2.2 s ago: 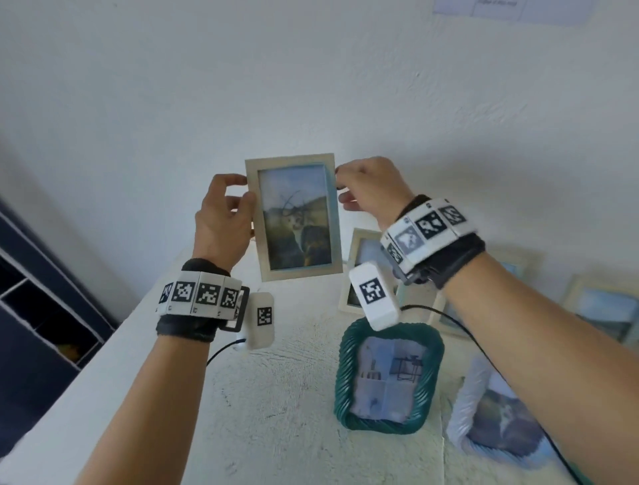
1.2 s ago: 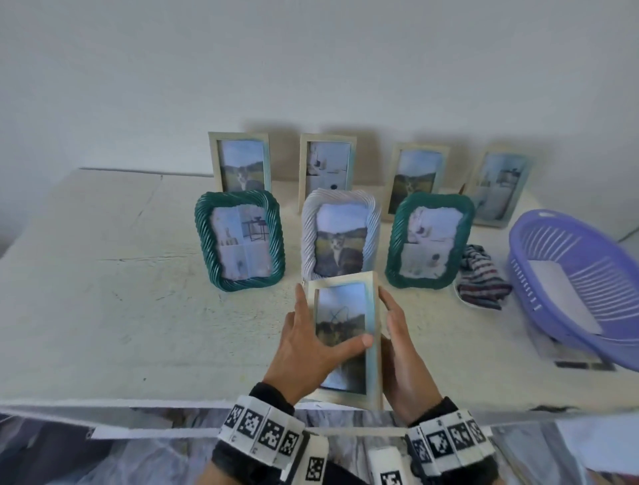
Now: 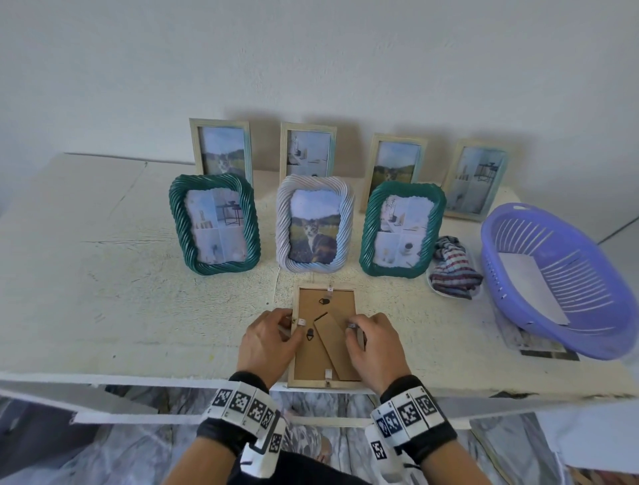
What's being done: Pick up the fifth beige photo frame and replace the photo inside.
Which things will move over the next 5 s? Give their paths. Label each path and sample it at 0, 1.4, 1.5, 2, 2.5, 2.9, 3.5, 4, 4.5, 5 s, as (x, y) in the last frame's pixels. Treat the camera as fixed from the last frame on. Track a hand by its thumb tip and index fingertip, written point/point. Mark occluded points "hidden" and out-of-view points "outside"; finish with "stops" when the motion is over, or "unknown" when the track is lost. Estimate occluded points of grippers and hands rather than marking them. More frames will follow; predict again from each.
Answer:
brown frame backing board: (326, 335) (328, 336) (327, 336) (328, 335) (325, 334) (326, 335) (324, 335) (327, 335) (387, 326) (397, 335)
right hand: (347, 328)/(344, 320) (318, 287)/(337, 281) (321, 286)/(337, 281) (332, 287)/(340, 286) (324, 371)/(340, 374) (334, 393)/(336, 380) (326, 359)/(340, 344) (328, 349)/(336, 333) (393, 339)/(397, 323) (311, 367)/(329, 309)

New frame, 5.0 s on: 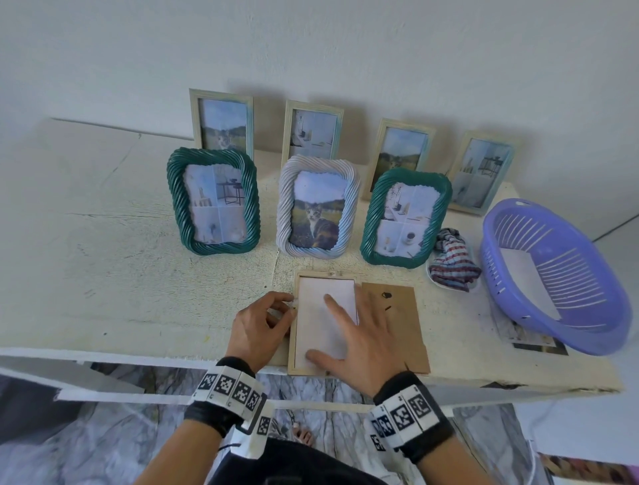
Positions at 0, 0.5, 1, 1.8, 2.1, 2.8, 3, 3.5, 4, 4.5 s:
beige photo frame: (324, 323) (323, 324) (324, 324) (307, 334) (318, 311) stops
cat photo: (324, 320) (323, 320) (323, 321) (336, 304) (341, 309) (392, 313) (447, 343) (498, 358) (533, 332) (524, 337)
purple plastic basket: (556, 276) (556, 276) (556, 276) (556, 276) (556, 276) (556, 276) (556, 276) (561, 273) (572, 268) (565, 276)
left hand: (293, 312)/(293, 301) (293, 311)/(292, 301) (294, 311)/(294, 302) (308, 302)/(302, 281) (311, 303)/(317, 293) (389, 292)/(372, 266) (424, 286)/(416, 246) (513, 295)/(514, 282) (526, 284)/(527, 270) (515, 307)/(517, 287)
right hand: (309, 351)/(329, 295) (295, 359)/(319, 287) (297, 362)/(321, 286) (305, 344)/(340, 269) (361, 309)/(374, 272) (426, 350)/(420, 342) (485, 377)/(478, 365) (539, 396)/(530, 387) (568, 346)/(564, 347) outside

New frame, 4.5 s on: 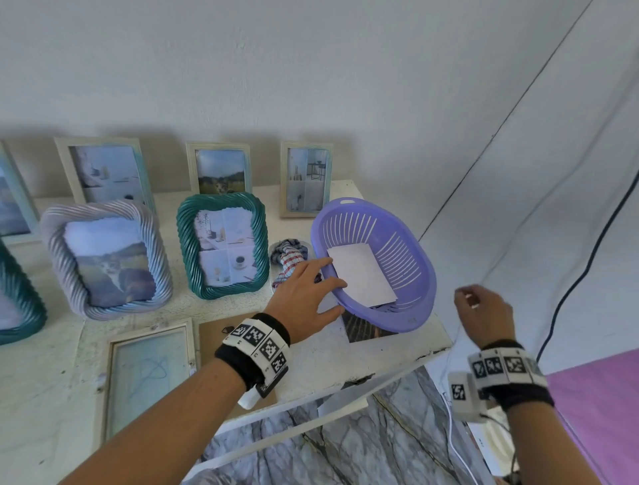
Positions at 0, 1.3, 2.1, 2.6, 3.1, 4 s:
beige photo frame: (148, 375) (148, 375) (148, 375) (158, 389) (161, 387) (150, 391)
brown frame backing board: (225, 345) (225, 345) (225, 345) (225, 345) (216, 356) (134, 395)
still-life collage photo: (361, 274) (356, 227) (166, 350) (146, 390) (145, 392) hidden
left hand: (341, 305)/(343, 284) (313, 272)/(318, 250) (124, 355)/(124, 346) (93, 400)/(95, 378) (92, 402)/(95, 380) (89, 403)/(94, 378)
right hand: (456, 294)/(455, 297) (369, 196)/(352, 190) (204, 356)/(196, 345) (174, 386)/(177, 361) (183, 374)/(194, 342) (123, 399)/(156, 362)

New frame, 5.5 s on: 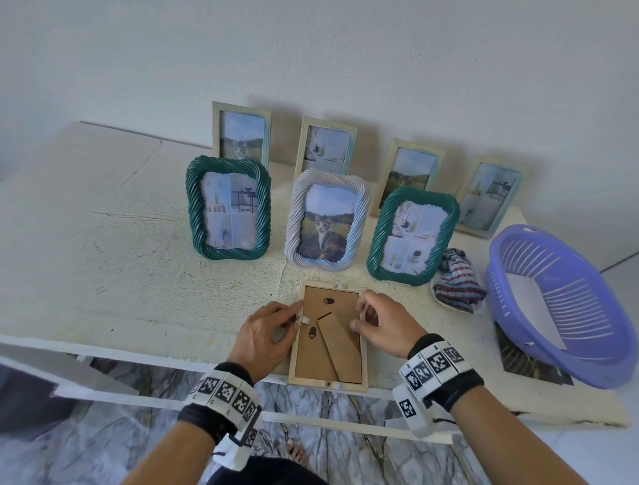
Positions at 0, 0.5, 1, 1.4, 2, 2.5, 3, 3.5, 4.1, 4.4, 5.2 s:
beige photo frame: (329, 337) (328, 336) (329, 336) (327, 336) (328, 335) (365, 324) (365, 327) (334, 320) (337, 323) (334, 317) (331, 323)
still-life collage photo: hidden hidden hidden hidden hidden hidden (365, 326) (333, 320) (334, 324) (330, 318) (330, 323)
striped cloth: (458, 280) (458, 280) (458, 280) (458, 280) (458, 280) (458, 280) (458, 280) (450, 270) (357, 310) (343, 315) (344, 298)
left hand: (298, 323)/(304, 302) (301, 324)/(301, 301) (301, 324)/(300, 301) (301, 324)/(300, 301) (300, 324)/(299, 299) (331, 287)/(344, 277) (333, 298)/(331, 278) (304, 290)/(300, 262) (319, 285)/(315, 256) (312, 280)/(307, 251) (308, 284)/(306, 253)
right hand: (351, 321)/(357, 312) (351, 313)/(343, 281) (333, 345)/(342, 295) (333, 391)/(338, 324) (337, 353)/(338, 322) (386, 316)/(378, 299) (406, 322)/(396, 306) (447, 281)/(449, 258) (348, 310)/(357, 290) (357, 341)/(338, 315) (358, 314)/(331, 294)

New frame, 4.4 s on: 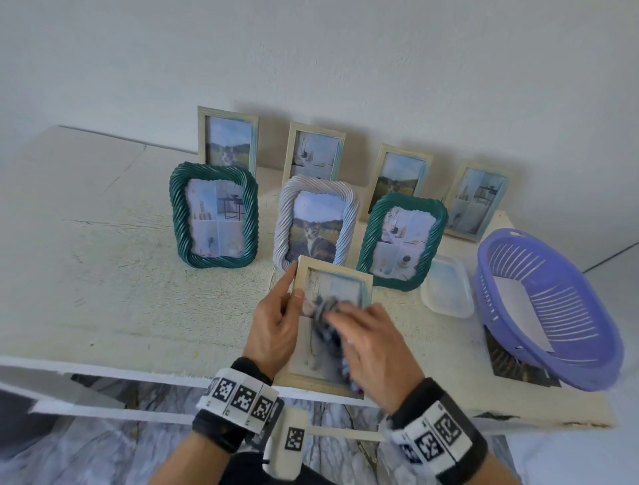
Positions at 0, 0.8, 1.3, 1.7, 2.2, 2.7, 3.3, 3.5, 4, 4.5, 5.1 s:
beige photo frame: (323, 328) (321, 333) (324, 329) (313, 320) (311, 311) (318, 322) (310, 321) (304, 319) (275, 306) (254, 283) (261, 281)
still-life collage photo: (319, 328) (319, 334) (322, 329) (314, 316) (312, 308) (314, 323) (308, 321) (305, 307) (275, 301) (256, 273) (263, 276)
striped cloth: (332, 325) (333, 307) (326, 330) (326, 350) (325, 344) (322, 316) (324, 301) (295, 351) (285, 331) (235, 316) (254, 327)
left hand: (301, 289)/(295, 259) (296, 293)/(294, 262) (297, 290)/(295, 259) (282, 284)/(280, 255) (281, 275)/(280, 247) (295, 282)/(294, 254) (280, 281)/(279, 254) (272, 283)/(271, 256) (245, 269)/(245, 247) (223, 253)/(229, 230) (234, 251)/(237, 223)
right hand: (347, 351)/(328, 325) (347, 324)/(320, 304) (345, 340)/(316, 329) (344, 380)/(316, 352) (339, 364)/(313, 341) (340, 323)/(315, 314) (336, 322)/(313, 298) (313, 365)/(284, 365) (295, 331)/(276, 344) (249, 328)/(223, 315) (262, 323)/(233, 322)

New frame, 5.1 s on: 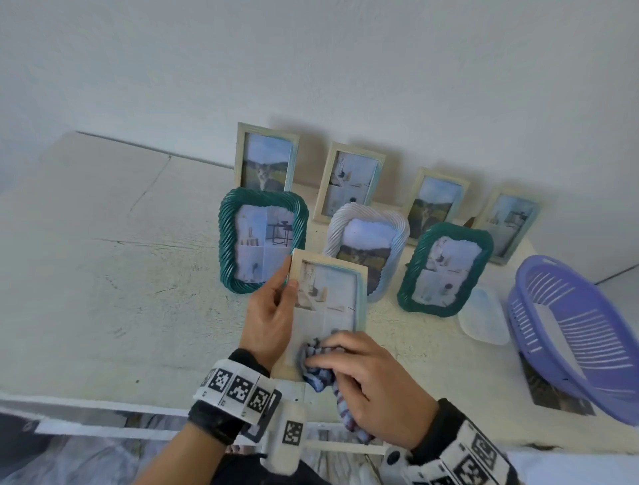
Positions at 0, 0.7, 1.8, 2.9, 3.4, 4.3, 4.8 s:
beige photo frame: (323, 316) (327, 322) (374, 335) (191, 252) (167, 147) (184, 158) (184, 158)
still-life collage photo: (323, 310) (330, 322) (373, 337) (186, 248) (160, 145) (179, 160) (179, 160)
striped cloth: (323, 367) (489, 312) (480, 311) stops
left hand: (292, 283)/(296, 255) (309, 287)/(306, 260) (437, 330)/(396, 290) (66, 155)/(150, 196) (86, 51)/(119, 87) (118, 131)/(113, 140) (213, 268)/(221, 264)
right hand: (336, 366)/(303, 364) (486, 317)/(485, 301) (423, 338)/(408, 317) (205, 200)/(208, 246) (177, 120)/(179, 117) (162, 133)/(180, 123) (277, 274)/(264, 261)

